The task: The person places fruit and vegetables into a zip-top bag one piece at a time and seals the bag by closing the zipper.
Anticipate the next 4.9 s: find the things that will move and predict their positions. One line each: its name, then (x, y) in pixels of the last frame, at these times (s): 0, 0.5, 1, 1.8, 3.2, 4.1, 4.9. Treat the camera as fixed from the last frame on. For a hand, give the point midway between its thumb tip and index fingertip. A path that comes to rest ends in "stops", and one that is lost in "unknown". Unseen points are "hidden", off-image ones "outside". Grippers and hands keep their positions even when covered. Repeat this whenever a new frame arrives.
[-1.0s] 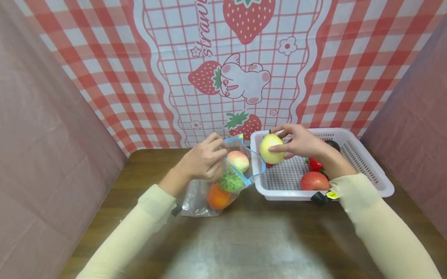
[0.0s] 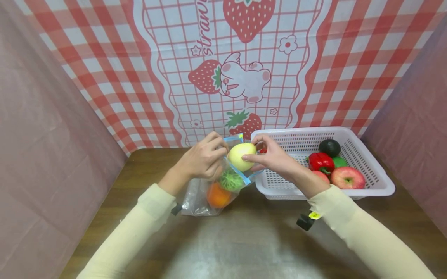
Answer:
yellow pear: (242, 157) (233, 163) (213, 172) stops
wrinkled red bell pepper: (263, 151) (263, 151) (263, 151) (274, 160) (262, 146) (242, 162) (243, 161)
right hand: (252, 151) (248, 158) (270, 146) (273, 159) (265, 144) (246, 156) (281, 143)

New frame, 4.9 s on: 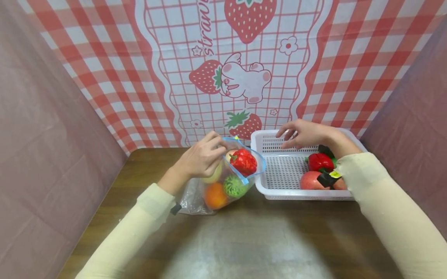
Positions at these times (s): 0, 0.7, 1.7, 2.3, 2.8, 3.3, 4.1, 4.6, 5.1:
yellow pear: (212, 171) (212, 171) (212, 171) (206, 171) (203, 177) stops
wrinkled red bell pepper: (243, 161) (243, 161) (243, 161) (242, 161) (220, 171) stops
smooth red bell pepper: (321, 163) (321, 162) (307, 154) (276, 143) (258, 144) (245, 159) (246, 168) stops
right hand: (281, 143) (304, 157) (304, 149) (280, 137) (263, 139) (248, 158) (279, 154) (301, 175) (304, 179)

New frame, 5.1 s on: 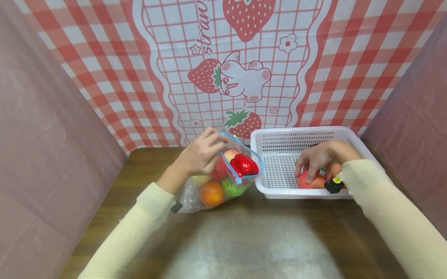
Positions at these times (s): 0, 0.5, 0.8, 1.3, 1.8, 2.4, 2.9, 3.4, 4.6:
clear zip-top bag with blue zipper: (221, 175) (220, 175) (220, 175) (220, 176) (220, 176) (220, 177) (220, 177) (218, 167) (212, 154)
yellow pear: (201, 177) (201, 177) (201, 177) (201, 177) (201, 177) (201, 177) (201, 177) (191, 177) (181, 172)
wrinkled red bell pepper: (219, 169) (219, 169) (219, 169) (219, 169) (219, 169) (219, 169) (219, 169) (203, 169) hidden
smooth red bell pepper: (244, 165) (244, 165) (244, 165) (244, 165) (244, 165) (244, 165) (244, 165) (238, 163) (222, 156)
pinkish-red tomato: (311, 180) (302, 167) (287, 153) (256, 142) (239, 144) (230, 156) (230, 156) (219, 153) (195, 161)
orange: (212, 194) (212, 194) (212, 194) (212, 194) (212, 194) (212, 194) (212, 194) (205, 190) (195, 189)
bumpy light-green fruit: (233, 185) (233, 185) (233, 185) (233, 185) (233, 185) (233, 185) (233, 185) (225, 181) (212, 178)
left hand: (226, 152) (225, 152) (226, 152) (225, 152) (225, 151) (227, 151) (226, 152) (212, 141) (192, 123)
right hand: (304, 178) (296, 163) (287, 149) (262, 138) (247, 144) (250, 149) (259, 173) (259, 150) (250, 128)

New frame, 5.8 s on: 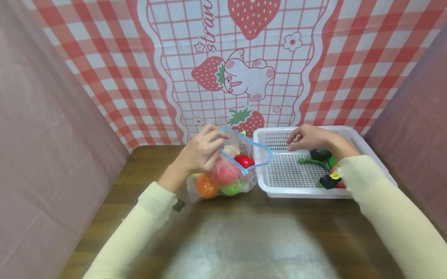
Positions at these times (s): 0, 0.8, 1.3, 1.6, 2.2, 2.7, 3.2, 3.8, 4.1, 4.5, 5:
dark avocado: (321, 154) (321, 154) (320, 152) (320, 151) (318, 154) (309, 161) (302, 176) (303, 176) (287, 149) (274, 142) (251, 155)
right hand: (290, 147) (311, 148) (315, 151) (316, 148) (314, 153) (315, 150) (302, 167) (301, 168) (290, 148) (277, 141) (254, 153)

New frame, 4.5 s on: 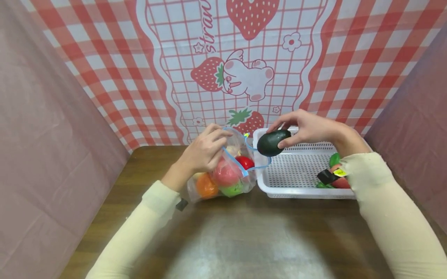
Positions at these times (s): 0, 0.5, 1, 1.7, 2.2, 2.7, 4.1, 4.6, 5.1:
dark avocado: (273, 143) (250, 155) (249, 163) stops
small green bell pepper: (336, 160) (336, 160) (336, 160) (336, 160) (336, 160) (329, 165) (294, 141) (258, 137) (242, 146)
right hand: (277, 141) (254, 154) (268, 148) (308, 149) (319, 155) (324, 163) (291, 142) (260, 141) (250, 144)

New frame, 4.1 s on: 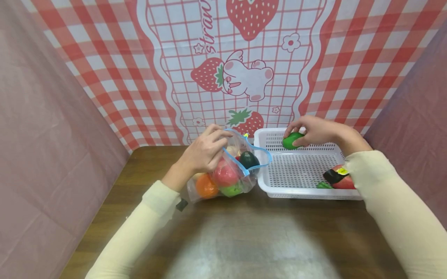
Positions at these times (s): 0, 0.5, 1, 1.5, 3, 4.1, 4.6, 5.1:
small green bell pepper: (293, 141) (258, 137) (242, 146) (239, 149) (239, 153) stops
pair of green chili peppers: (323, 185) (323, 185) (323, 185) (323, 185) (323, 185) (319, 179) (299, 163) (275, 143)
right hand: (291, 142) (260, 141) (250, 144) (252, 148) (306, 179) (310, 171) (295, 147) (284, 124)

